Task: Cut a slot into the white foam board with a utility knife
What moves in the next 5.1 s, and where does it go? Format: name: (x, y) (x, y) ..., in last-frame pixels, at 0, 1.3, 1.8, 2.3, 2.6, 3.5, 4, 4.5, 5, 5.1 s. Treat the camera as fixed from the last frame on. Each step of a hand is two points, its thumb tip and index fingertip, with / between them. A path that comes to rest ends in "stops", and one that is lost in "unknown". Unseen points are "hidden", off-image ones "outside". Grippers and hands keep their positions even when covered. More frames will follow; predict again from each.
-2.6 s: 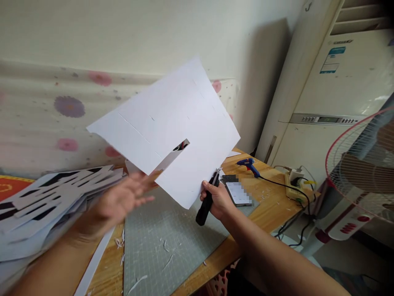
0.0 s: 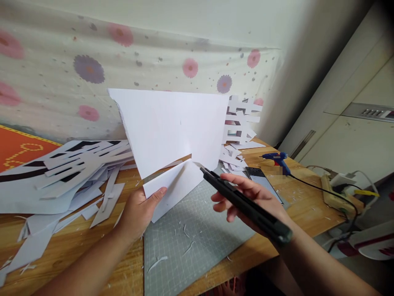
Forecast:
white slotted foam board: (174, 143) (182, 143) (182, 142) (178, 141) (182, 141) (184, 142) (183, 143) (184, 142) stops
black utility knife: (243, 205) (232, 204) (233, 204) (219, 230) (226, 203) (228, 222) (224, 211) (225, 210) (221, 225) (222, 227)
left hand: (169, 186)/(166, 180) (174, 193)/(173, 187) (174, 194)/(173, 187) (173, 191)/(172, 191) (174, 193)/(174, 189) (176, 194)/(175, 192) (175, 194)/(175, 194) (175, 193)/(174, 191) stops
right hand: (236, 204)/(218, 179) (210, 199)/(212, 182) (211, 199)/(213, 182) (199, 224)/(200, 197) (206, 196)/(209, 180) (206, 215)/(209, 193) (203, 204)/(205, 187) (202, 205)/(204, 188) (200, 220)/(203, 196) (200, 220)/(203, 197)

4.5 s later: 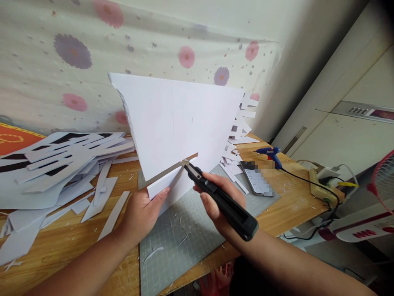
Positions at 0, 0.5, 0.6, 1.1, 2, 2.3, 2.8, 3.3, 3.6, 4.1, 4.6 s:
black utility knife: (221, 201) (217, 215) (218, 216) (216, 218) (210, 225) (210, 227) (207, 242) (210, 236) (195, 262) (222, 232) (241, 196)
left hand: (171, 185)/(169, 184) (171, 186)/(170, 182) (172, 186)/(171, 183) (174, 186)/(172, 188) (172, 187)/(171, 193) (172, 187)/(170, 197) (169, 189)/(167, 200) (170, 190)/(166, 203) (173, 188)/(168, 199) (166, 186)/(164, 191) (167, 184)/(165, 189)
right hand: (198, 196)/(200, 179) (196, 211)/(199, 188) (196, 211)/(199, 188) (192, 214)/(195, 190) (188, 219)/(188, 196) (188, 221)/(190, 194) (182, 238)/(186, 202) (184, 232)/(186, 204) (170, 263)/(173, 222) (203, 246)/(206, 216) (226, 205)/(224, 188)

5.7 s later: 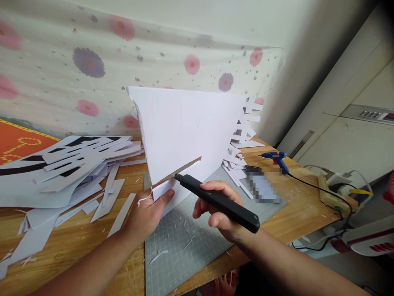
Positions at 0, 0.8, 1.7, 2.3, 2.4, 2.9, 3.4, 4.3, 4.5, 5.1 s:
white slotted foam board: (185, 141) (183, 141) (183, 141) (183, 144) (182, 144) (185, 145) (185, 144) (184, 144) (181, 142) (158, 136)
black utility knife: (217, 201) (223, 192) (230, 182) (235, 179) (232, 179) (237, 177) (234, 180) (239, 182) (240, 194) (237, 199)
left hand: (173, 188)/(173, 189) (171, 189)/(172, 192) (173, 188)/(173, 192) (173, 189)/(173, 190) (173, 189)/(174, 191) (174, 189)/(176, 192) (174, 190)/(176, 192) (176, 191)/(174, 195) (173, 188)/(169, 188) (136, 159)/(138, 155)
right hand: (208, 228)/(204, 189) (216, 191)/(216, 180) (225, 181)/(224, 174) (230, 177)/(228, 171) (228, 177)/(226, 171) (232, 175)/(230, 170) (229, 178)/(227, 172) (229, 183)/(232, 173) (233, 196)/(228, 184) (219, 201)/(219, 188)

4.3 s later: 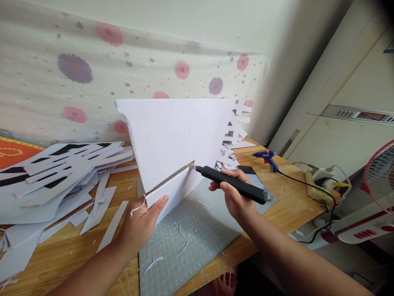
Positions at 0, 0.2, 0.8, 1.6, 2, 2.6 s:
white slotted foam board: (176, 149) (173, 147) (149, 142) (178, 165) (198, 203) (180, 212)
black utility knife: (230, 183) (231, 195) (230, 200) (253, 169) (261, 176) (225, 174)
left hand: (169, 196)/(167, 200) (166, 193)/(162, 193) (127, 166)/(129, 162) (193, 253)/(198, 210) (147, 172)/(146, 176) unknown
right hand: (221, 184)/(223, 174) (224, 197)/(219, 186) (212, 203)/(212, 191) (235, 168)/(236, 163) (244, 175)/(246, 172) (219, 184)/(217, 172)

